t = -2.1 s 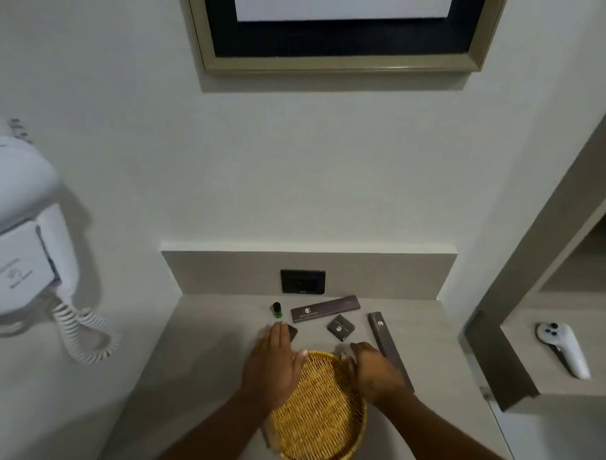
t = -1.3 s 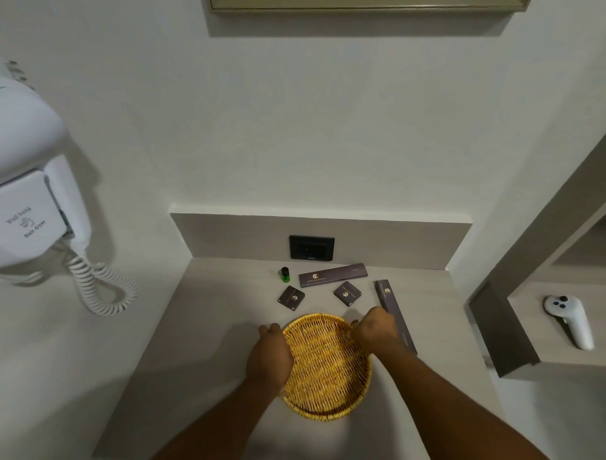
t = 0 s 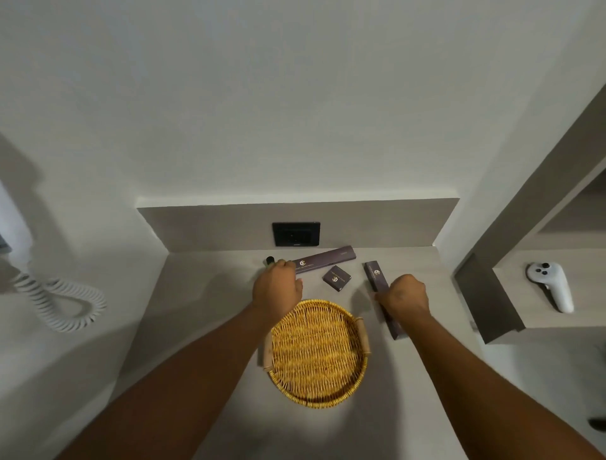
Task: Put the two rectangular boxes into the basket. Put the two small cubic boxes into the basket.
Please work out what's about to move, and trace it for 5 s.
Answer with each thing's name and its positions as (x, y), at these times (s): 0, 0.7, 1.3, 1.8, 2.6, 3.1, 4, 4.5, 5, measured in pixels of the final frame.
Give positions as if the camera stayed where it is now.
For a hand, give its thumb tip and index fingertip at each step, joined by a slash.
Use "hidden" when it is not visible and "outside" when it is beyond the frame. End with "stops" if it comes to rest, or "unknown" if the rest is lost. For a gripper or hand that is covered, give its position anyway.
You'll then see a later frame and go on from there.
long wide brown box: (322, 259) (327, 256) (322, 246) (289, 330) (292, 341) (293, 342) (291, 337) stops
long narrow brown box: (384, 299) (381, 298) (374, 265) (337, 321) (343, 330) stops
left hand: (300, 275)/(295, 266) (311, 263)/(314, 261) (315, 263)/(311, 251) (298, 326)/(289, 318) (300, 339)/(289, 323) (299, 342)/(289, 327) (262, 290)/(264, 272) (272, 288)/(283, 277) (272, 290)/(281, 286)
right hand: (371, 294)/(387, 296) (383, 288)/(389, 286) (364, 262)/(377, 253) (332, 310)/(333, 309) (336, 315)/(338, 312) (336, 315)/(340, 309) (352, 273)/(357, 272) (327, 278)/(338, 259) (323, 284)/(331, 264)

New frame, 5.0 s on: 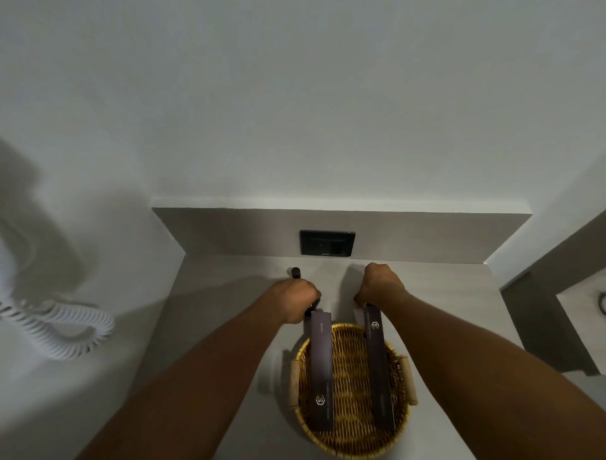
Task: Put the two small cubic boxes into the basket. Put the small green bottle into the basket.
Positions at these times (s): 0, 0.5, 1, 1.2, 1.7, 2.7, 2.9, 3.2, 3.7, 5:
small dark square box: (311, 308) (290, 302) hidden hidden hidden hidden hidden (355, 412) stops
small brown square box: (361, 300) (391, 275) (351, 335) (347, 356) (339, 361) (336, 356) (342, 359) (350, 363) stops
small green bottle with black cap: (296, 275) (296, 275) (296, 275) (296, 275) (296, 275) (296, 275) (296, 275) (296, 275) (296, 275) (353, 329)
left hand: (297, 307)/(308, 303) (277, 306)/(286, 294) (355, 420)/(358, 407) (355, 429)/(357, 418) (356, 425)/(358, 405) (357, 426)/(360, 400) (360, 426)/(356, 403) (327, 327)/(323, 316) (295, 286)/(290, 262) (350, 340)/(355, 330)
right hand: (356, 305)/(365, 280) (388, 291)/(393, 272) (358, 360)/(354, 335) (355, 379)/(346, 346) (351, 370)/(339, 349) (347, 359)/(340, 341) (342, 353)/(339, 331) (421, 333)/(424, 316) (411, 371)/(421, 340) (411, 370)/(418, 340)

